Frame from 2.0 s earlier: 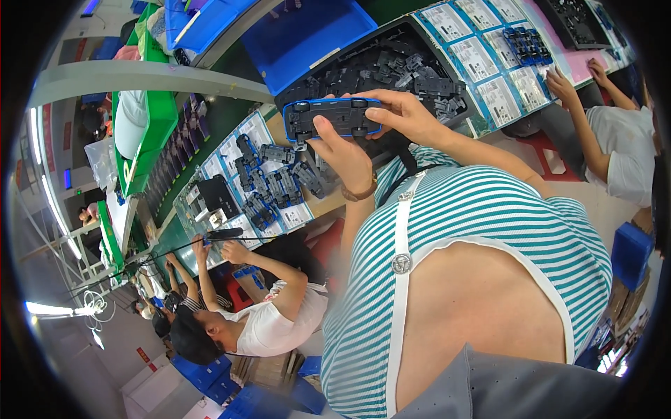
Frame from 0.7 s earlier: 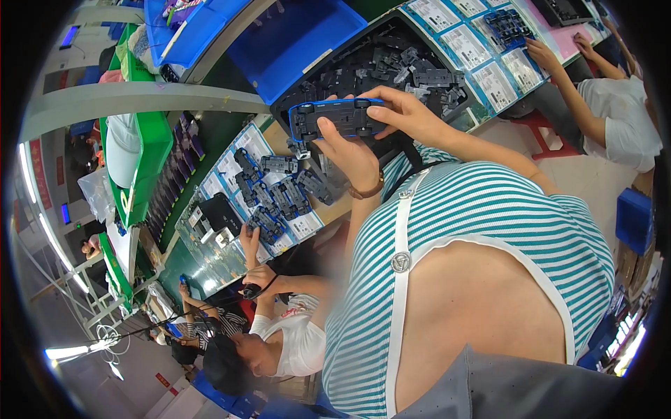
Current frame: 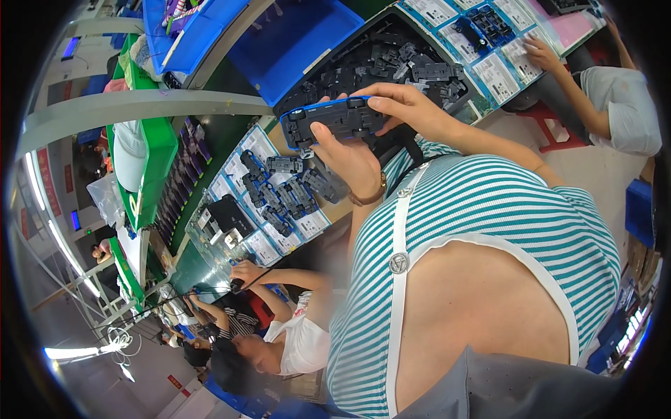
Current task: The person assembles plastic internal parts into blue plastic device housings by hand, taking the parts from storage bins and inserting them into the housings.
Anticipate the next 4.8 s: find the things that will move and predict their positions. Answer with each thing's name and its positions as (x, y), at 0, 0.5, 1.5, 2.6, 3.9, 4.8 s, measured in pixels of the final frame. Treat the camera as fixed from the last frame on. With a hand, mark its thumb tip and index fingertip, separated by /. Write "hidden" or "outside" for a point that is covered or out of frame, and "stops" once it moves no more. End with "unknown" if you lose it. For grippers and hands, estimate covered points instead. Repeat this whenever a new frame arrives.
blue toy car with black base: (334, 122) (334, 122) (339, 116) (373, 128) (386, 115) (372, 116)
left hand: (311, 129)/(317, 105) (313, 129)/(316, 107) (332, 114)/(326, 99) (366, 122)/(361, 110) (353, 113)/(339, 97) (373, 117)/(358, 105)
right hand: (370, 102)/(353, 100) (374, 105)/(355, 99) (405, 87)/(384, 80) (486, 81)/(485, 76) (423, 122)/(406, 93) (399, 119)/(386, 97)

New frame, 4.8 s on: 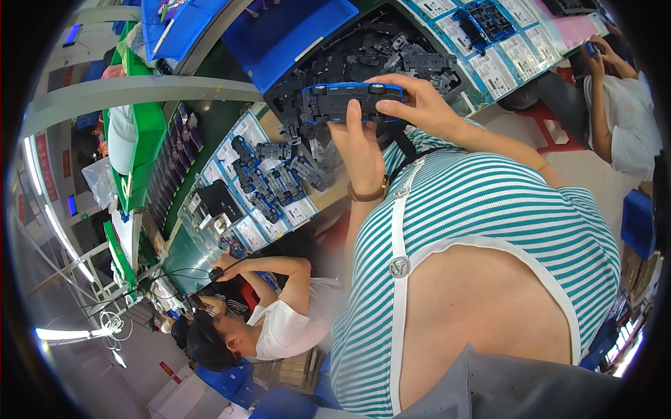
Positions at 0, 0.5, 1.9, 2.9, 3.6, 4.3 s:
blue toy car with black base: (352, 103) (328, 121) hidden hidden hidden hidden
blue toy car housing: (469, 29) (469, 29) (469, 29) (485, 15) (359, 118) (325, 169)
left hand: (353, 104)/(340, 92) (327, 122)/(315, 114) (161, 252)/(158, 264) (251, 232)/(247, 219) (314, 164)/(332, 117) (295, 194)/(305, 155)
right hand: (380, 106)/(368, 84) (364, 117)/(350, 98) (458, 60)/(458, 56) (496, 41)/(501, 36) (397, 139)/(390, 123) (375, 106)/(358, 87)

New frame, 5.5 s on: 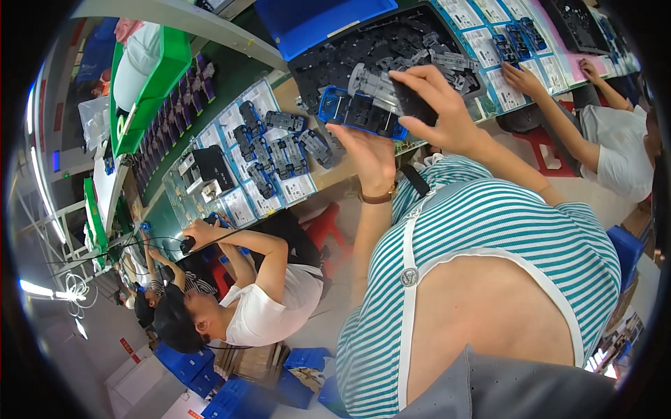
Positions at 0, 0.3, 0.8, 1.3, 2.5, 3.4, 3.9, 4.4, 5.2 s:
blue toy car housing: (363, 114) (353, 119) (350, 122) (344, 123) hidden hidden hidden hidden hidden
black plastic chassis plate: (390, 93) (373, 102) (355, 118) (344, 121) hidden hidden hidden hidden hidden
blue toy car housing: hidden hidden hidden hidden hidden (510, 54) (432, 64) (398, 83) (379, 90)
left hand: (325, 126)/(346, 92) (318, 129)/(339, 92) (344, 122)/(344, 102) (330, 122)/(332, 104) (257, 188)/(251, 185) (331, 103)/(329, 97) (418, 64)/(424, 51) (380, 88)/(387, 70) (354, 97)/(364, 77)
right hand: (408, 119)/(399, 75) (392, 128)/(382, 84) (374, 141)/(361, 102) (377, 131)/(369, 112) (438, 127)/(436, 115) (513, 64)/(513, 71) (466, 72)/(464, 60) (422, 101)/(419, 65) (415, 95)/(410, 57)

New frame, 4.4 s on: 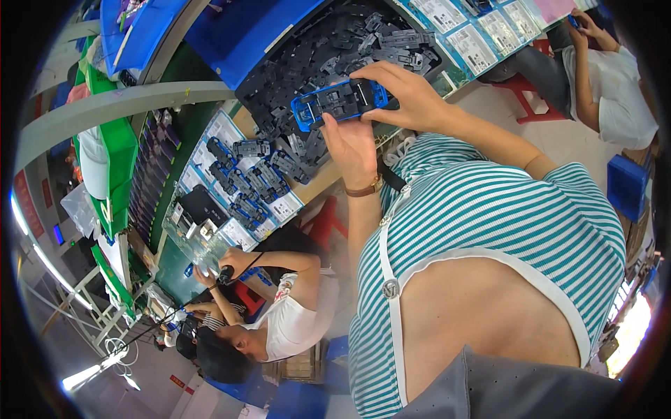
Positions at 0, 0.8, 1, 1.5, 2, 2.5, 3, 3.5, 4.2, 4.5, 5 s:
blue toy car housing: (340, 103) (323, 114) (318, 125) (320, 124) (333, 128) (330, 143) (324, 147) (314, 154) (304, 158) (303, 165) (290, 186)
black plastic chassis plate: hidden hidden hidden (401, 39) (382, 62) (371, 75) (349, 101) (314, 150) (305, 159) (303, 166) (290, 186)
left hand: (322, 115)/(326, 88) (299, 132)/(305, 102) (291, 147)/(297, 116) (285, 150)/(297, 114) (297, 149)/(311, 117) (294, 167)/(305, 133) (285, 176)/(295, 138) (296, 171)/(299, 136) (290, 170)/(276, 152) (292, 176)/(279, 159) (281, 197)/(266, 184)
right hand: (371, 113)/(357, 75) (362, 109)/(346, 69) (385, 63)/(376, 40) (414, 41)/(408, 30) (384, 77)/(368, 49) (369, 84)/(353, 61) (365, 115)/(341, 84) (333, 159)/(305, 133) (337, 136)/(324, 130) (336, 144)/(324, 137) (314, 163)/(311, 162)

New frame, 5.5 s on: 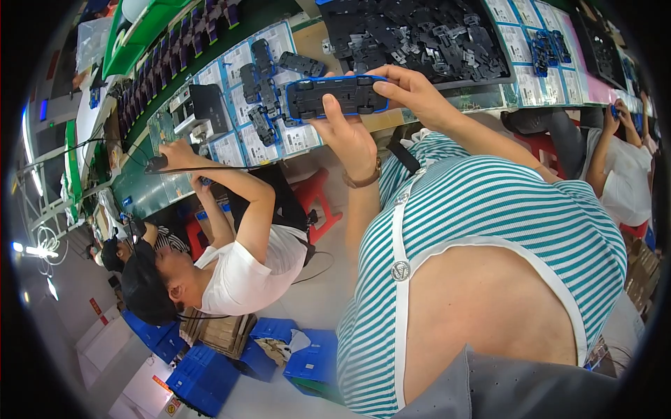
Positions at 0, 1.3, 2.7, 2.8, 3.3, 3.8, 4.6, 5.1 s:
blue toy car housing: (337, 97) (315, 106) (353, 92) (358, 84) (408, 23) (431, 4) (374, 23) (404, 38)
black plastic chassis plate: (337, 97) (315, 108) (353, 94) (358, 87) (407, 28) (430, 6) (374, 25) (403, 41)
left hand: (329, 99)/(308, 85) (318, 105)/(307, 95) (306, 86)/(310, 71) (307, 76)/(310, 62) (348, 13)/outside outside (370, 16)/(353, 8) (401, 30)/(384, 16)
right hand: (376, 84)/(363, 81) (348, 95)/(341, 87) (394, 91)/(383, 76) (402, 85)/(389, 69) (464, 41)/(443, 24) (486, 21)/(461, 9) (470, 12)/(433, 6) (457, 47)/(434, 30)

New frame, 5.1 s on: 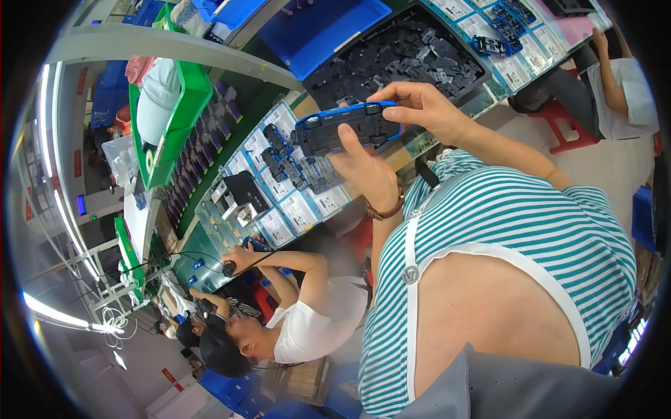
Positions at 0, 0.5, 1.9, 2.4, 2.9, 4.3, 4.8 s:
blue toy car housing: (348, 128) (356, 141) (338, 164) (277, 197) (269, 175) hidden hidden
black plastic chassis plate: (348, 130) (356, 143) (338, 164) (278, 195) (269, 174) hidden hidden
blue toy car housing: (491, 46) (491, 46) (491, 46) (491, 46) (491, 46) (397, 95) (370, 115)
left hand: (340, 128)/(331, 114) (347, 142)/(335, 128) (327, 165)/(313, 160) (275, 195)/(269, 202) (264, 178)/(260, 179) (387, 99)/(394, 83) (348, 129)/(354, 103)
right hand: (386, 114)/(370, 104) (399, 113)/(382, 113) (378, 165)/(366, 138) (469, 127)/(464, 112) (506, 123)/(509, 115) (436, 83)/(432, 91) (421, 89)/(422, 75)

